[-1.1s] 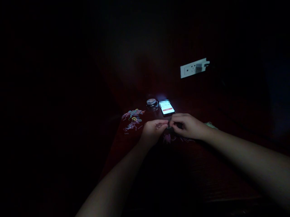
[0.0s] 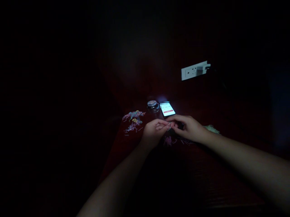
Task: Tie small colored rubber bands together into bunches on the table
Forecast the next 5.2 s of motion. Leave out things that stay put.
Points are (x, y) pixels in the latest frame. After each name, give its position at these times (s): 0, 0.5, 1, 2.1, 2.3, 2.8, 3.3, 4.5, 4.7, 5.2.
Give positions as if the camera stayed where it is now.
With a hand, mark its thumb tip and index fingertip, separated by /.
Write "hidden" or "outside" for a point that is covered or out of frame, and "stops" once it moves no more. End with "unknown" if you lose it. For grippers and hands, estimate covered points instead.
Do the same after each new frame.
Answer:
small pale rubber band: (170, 125) (170, 126) (170, 127) (169, 126) (169, 126) (170, 128) (177, 124) hidden hidden hidden
left hand: (171, 127)/(168, 125) (171, 128)/(168, 126) (172, 131)/(168, 126) (169, 127)/(167, 126) (169, 127)/(167, 126) (171, 129)/(169, 128) (169, 129)/(169, 130) (130, 125)/(130, 122) (128, 129)/(131, 125) (135, 134)/(135, 131)
right hand: (173, 128)/(165, 123) (173, 127)/(171, 128) (172, 127)/(171, 129) (171, 126)/(169, 128) (170, 127)/(168, 127) (171, 127)/(171, 129) (180, 122)/(181, 126) (219, 120)/(217, 120) (225, 112)/(226, 115) (223, 114)/(226, 116)

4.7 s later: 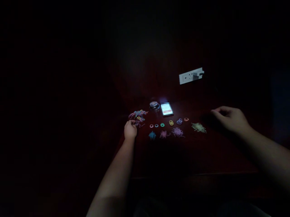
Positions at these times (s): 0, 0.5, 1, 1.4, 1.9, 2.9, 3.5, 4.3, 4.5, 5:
left hand: (133, 125)/(135, 122) (138, 129)/(138, 127) (140, 128)/(137, 123) (139, 125)/(142, 122) (135, 122)/(137, 119) (134, 121)/(137, 120) (139, 124)/(139, 123) (138, 120)/(139, 122) stops
right hand: (211, 112)/(212, 115) (210, 114)/(213, 116) (171, 126)/(174, 129) (159, 129)/(160, 130) (161, 128)/(162, 129) stops

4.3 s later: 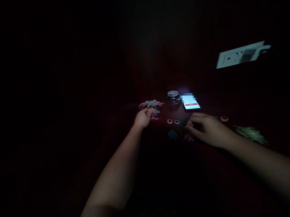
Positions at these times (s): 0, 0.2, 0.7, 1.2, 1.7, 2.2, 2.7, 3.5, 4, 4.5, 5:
left hand: (152, 112)/(152, 114) (149, 112)/(151, 114) (150, 114)/(151, 114) (155, 120)/(157, 117) (154, 118)/(156, 116) (155, 126)/(157, 123) (144, 117)/(147, 117) (152, 114)/(154, 113) (148, 116)/(150, 115) (149, 117)/(150, 118) (147, 112)/(148, 113)

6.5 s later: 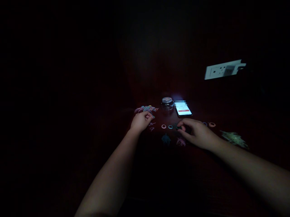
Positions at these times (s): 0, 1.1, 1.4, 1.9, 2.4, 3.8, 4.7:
small yellow-green rubber band: (154, 118) (177, 127) (176, 127) (176, 127) (177, 128) (236, 132) hidden
left hand: (151, 118)/(151, 118) (175, 130)/(176, 128) (174, 129)/(175, 128) (174, 129)/(174, 128) (174, 130)/(173, 128) (147, 122)/(144, 125) (151, 129)/(149, 127)
right hand: (180, 130)/(179, 129) (179, 127)/(178, 128) (179, 126)/(179, 129) (180, 126)/(179, 129) (180, 126)/(180, 129) (241, 133)/(238, 133) (193, 144)/(189, 148)

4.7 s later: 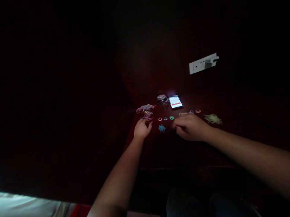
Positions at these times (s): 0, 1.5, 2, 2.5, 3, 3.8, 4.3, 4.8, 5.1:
right hand: (178, 126)/(175, 130) (179, 114)/(176, 115) stops

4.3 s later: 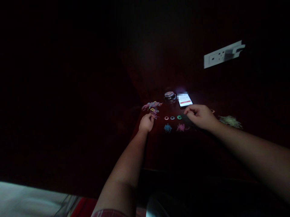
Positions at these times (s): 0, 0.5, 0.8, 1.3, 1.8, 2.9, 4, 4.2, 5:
small thin rubber band: hidden hidden hidden (156, 118) (153, 114) (177, 114) (177, 113) (177, 114) (179, 115)
left hand: (153, 117)/(155, 118) (153, 117)/(155, 116) (154, 118)/(156, 117) (155, 118)/(155, 118) (153, 114)/(154, 114) (174, 115)/(176, 115) (175, 115)/(176, 114) (175, 115)/(175, 114) (177, 117)/(178, 116)
right hand: (188, 114)/(185, 116) (187, 114)/(184, 116) (188, 114)/(184, 116) (188, 114)/(185, 116) (187, 114)/(184, 116) (179, 115)/(179, 117) (179, 116)/(177, 112) (179, 116)/(176, 112) (180, 115)/(178, 116)

